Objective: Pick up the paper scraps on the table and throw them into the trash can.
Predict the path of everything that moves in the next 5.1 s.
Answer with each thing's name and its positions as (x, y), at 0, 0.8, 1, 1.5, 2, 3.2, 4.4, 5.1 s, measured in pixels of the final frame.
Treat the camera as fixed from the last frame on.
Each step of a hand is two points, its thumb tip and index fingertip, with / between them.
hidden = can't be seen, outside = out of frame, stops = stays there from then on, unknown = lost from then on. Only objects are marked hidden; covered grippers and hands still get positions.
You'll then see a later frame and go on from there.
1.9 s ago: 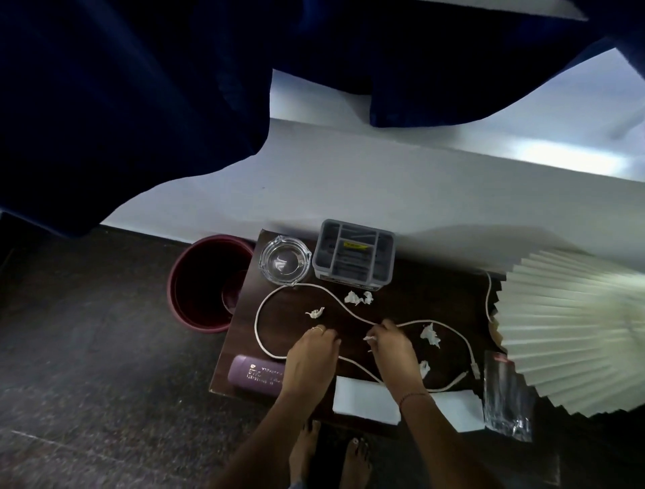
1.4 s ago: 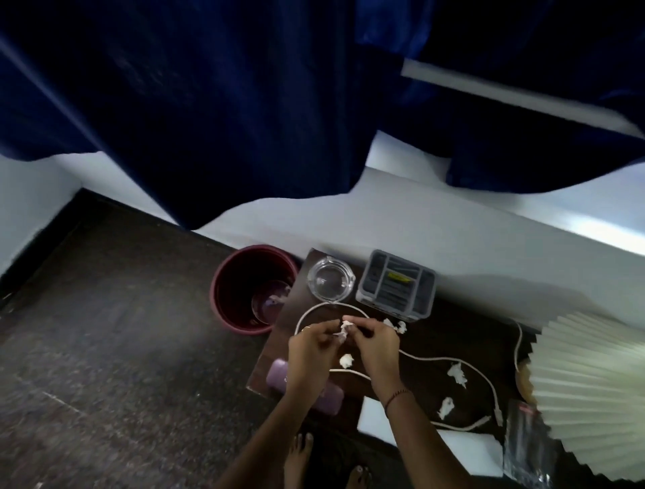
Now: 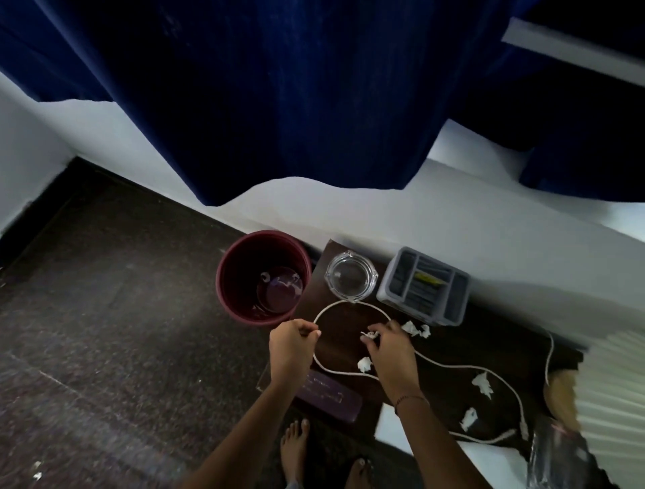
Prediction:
small twisted white paper scrap: (370, 334) (301, 310) (257, 276) hidden hidden hidden hidden hidden
crumpled white paper scrap: (483, 384) (483, 384) (483, 384) (483, 384) (471, 383) (264, 280) hidden hidden
oblong white paper scrap: (469, 418) (469, 418) (469, 418) (469, 418) (469, 418) (469, 418) (429, 394) (261, 278)
left hand: (319, 329)/(318, 326) (300, 312)/(301, 306) (256, 283)/(249, 273) (313, 318)/(314, 315) (353, 338)/(351, 336) (258, 271)/(252, 272) (397, 364)/(398, 368) (251, 281)/(250, 285)
right hand: (364, 336)/(368, 327) (307, 309)/(307, 302) (309, 307)/(298, 298) (419, 364)/(412, 354) (476, 394)/(468, 383) (341, 333)/(335, 316) (431, 388)/(435, 383) (357, 327)/(354, 316)

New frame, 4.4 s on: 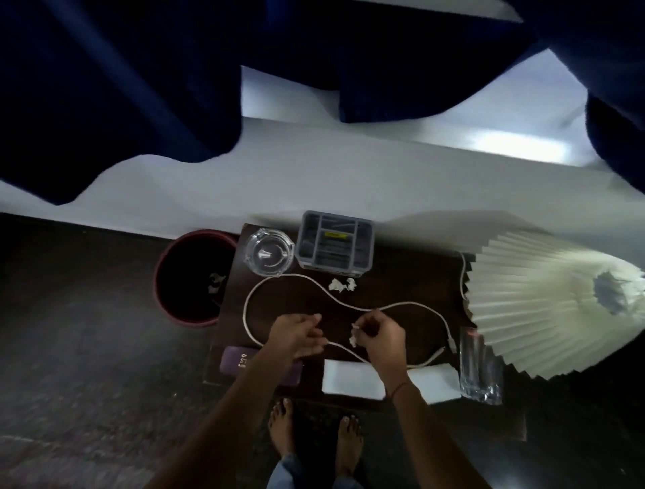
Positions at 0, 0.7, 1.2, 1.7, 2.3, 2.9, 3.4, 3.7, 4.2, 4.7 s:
oblong white paper scrap: (355, 337) (176, 278) hidden hidden hidden hidden hidden hidden hidden hidden
round white paper wad: (298, 329) (298, 329) (298, 329) (299, 325) (270, 312) hidden hidden hidden hidden hidden
small white paper scrap: (351, 284) (351, 284) (351, 284) (351, 284) (351, 284) (351, 284) (351, 284) (350, 281) (338, 293) (235, 305)
left hand: (319, 319)/(321, 323) (163, 283)/(168, 288) (270, 325)/(270, 322) (301, 322)/(297, 318) (251, 303)/(257, 311) (188, 326)/(200, 325) (271, 303)/(282, 303) (279, 299)/(291, 300) (290, 303)/(298, 301) (229, 303)/(232, 301)
right hand: (358, 331)/(356, 326) (267, 297)/(264, 287) (329, 312)/(323, 311) (334, 318)/(327, 313) (269, 316)/(270, 309) (250, 297)/(244, 291) (353, 303)/(350, 290) (348, 297)/(345, 283) (340, 296)/(338, 288) (245, 310)/(241, 283)

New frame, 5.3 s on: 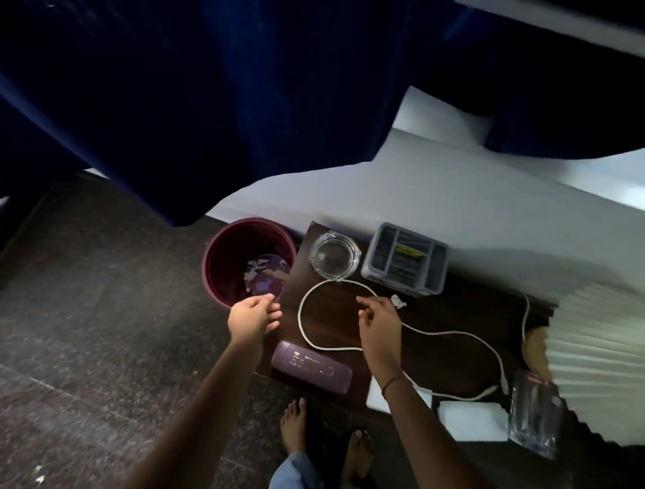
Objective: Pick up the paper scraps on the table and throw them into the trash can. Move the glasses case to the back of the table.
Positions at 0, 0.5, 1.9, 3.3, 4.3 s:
purple glasses case: (311, 368) (311, 368) (311, 368) (457, 341) (472, 318)
left hand: (269, 295)/(274, 296) (318, 301)/(323, 301) (250, 291)/(250, 290) (421, 344)/(412, 320) (433, 383)/(440, 346)
right hand: (366, 311)/(358, 298) (401, 316)/(392, 299) (323, 322)/(315, 302) (497, 365)/(501, 348) (456, 376)/(480, 338)

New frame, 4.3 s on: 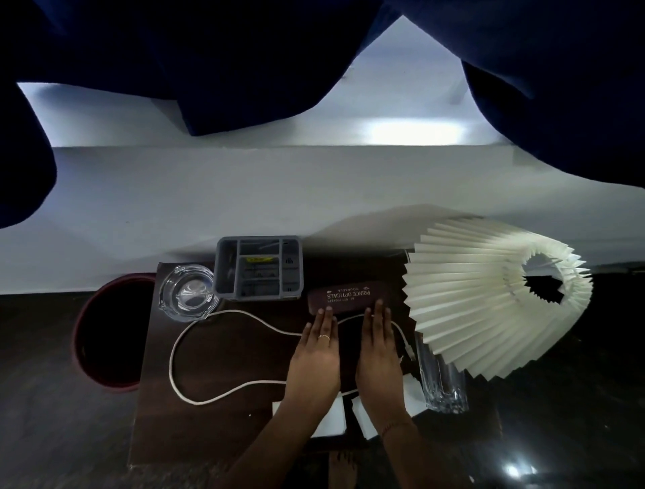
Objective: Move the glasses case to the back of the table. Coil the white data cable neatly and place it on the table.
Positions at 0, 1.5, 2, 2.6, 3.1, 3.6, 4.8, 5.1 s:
purple glasses case: (349, 298) (353, 257) stops
white data cable: (204, 317) (204, 317) (206, 315) (192, 324) (218, 316) (147, 355) (164, 306) (139, 299)
left hand: (333, 383)/(331, 340) (337, 388)/(346, 369) (290, 388)/(304, 395) (197, 405)/(207, 451) (109, 453)/(152, 417) outside/(7, 342) outside outside
right hand: (359, 362)/(368, 314) (374, 373)/(383, 359) (345, 364)/(335, 334) (255, 476)/outside (162, 425)/(171, 399) outside outside (90, 352)/(65, 324)

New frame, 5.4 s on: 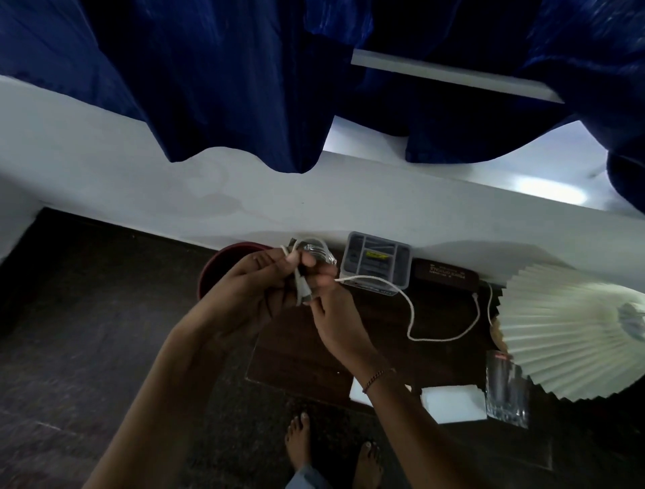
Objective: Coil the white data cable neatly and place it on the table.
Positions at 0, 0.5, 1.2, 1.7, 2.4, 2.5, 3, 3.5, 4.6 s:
white data cable: (304, 277) (301, 268) (306, 298) (318, 307) (332, 267) (326, 265) (319, 305) (324, 311) (382, 290)
left hand: (300, 256)/(321, 266) (294, 238)/(321, 235) (317, 279)/(331, 292) (334, 293)/(355, 307) (336, 243)/(364, 248) (328, 243)/(354, 246) (328, 283)/(343, 295) (336, 286)/(364, 314) (403, 263)/(433, 279)
right hand: (307, 290)/(297, 285) (272, 332)/(265, 340) (313, 293)/(308, 284) (335, 277)/(323, 267) (325, 311)/(317, 298) (334, 305)/(324, 292) (332, 294)/(332, 281) (348, 296)/(334, 284) (352, 325)/(343, 328)

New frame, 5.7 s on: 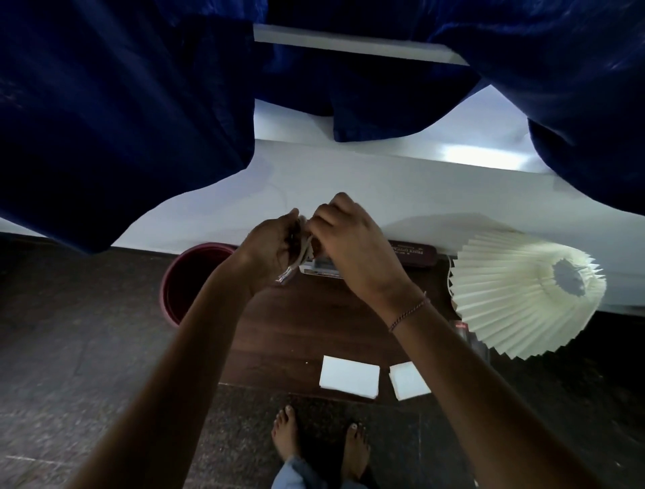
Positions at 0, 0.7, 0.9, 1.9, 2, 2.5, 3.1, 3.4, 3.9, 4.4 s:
white data cable: (297, 254) (323, 265) (322, 262) (334, 309) (337, 306) (325, 283) (327, 298) (334, 300) (337, 296) (354, 290)
left hand: (298, 211)/(313, 222) (336, 235)/(360, 242) (325, 230)/(355, 233) (348, 270)/(362, 309) (350, 270)/(345, 314) (325, 242)/(301, 279) (325, 264)/(301, 292) (340, 268)/(306, 294) (341, 262)/(317, 289) (360, 265)/(354, 290)
right hand: (331, 234)/(317, 235) (335, 259)/(325, 259) (320, 284)/(314, 289) (350, 271)/(351, 261) (356, 269)/(357, 260) (341, 296)/(337, 285) (386, 262)/(364, 264) (350, 303)/(345, 289) (346, 301)/(345, 279) (351, 296)/(350, 288)

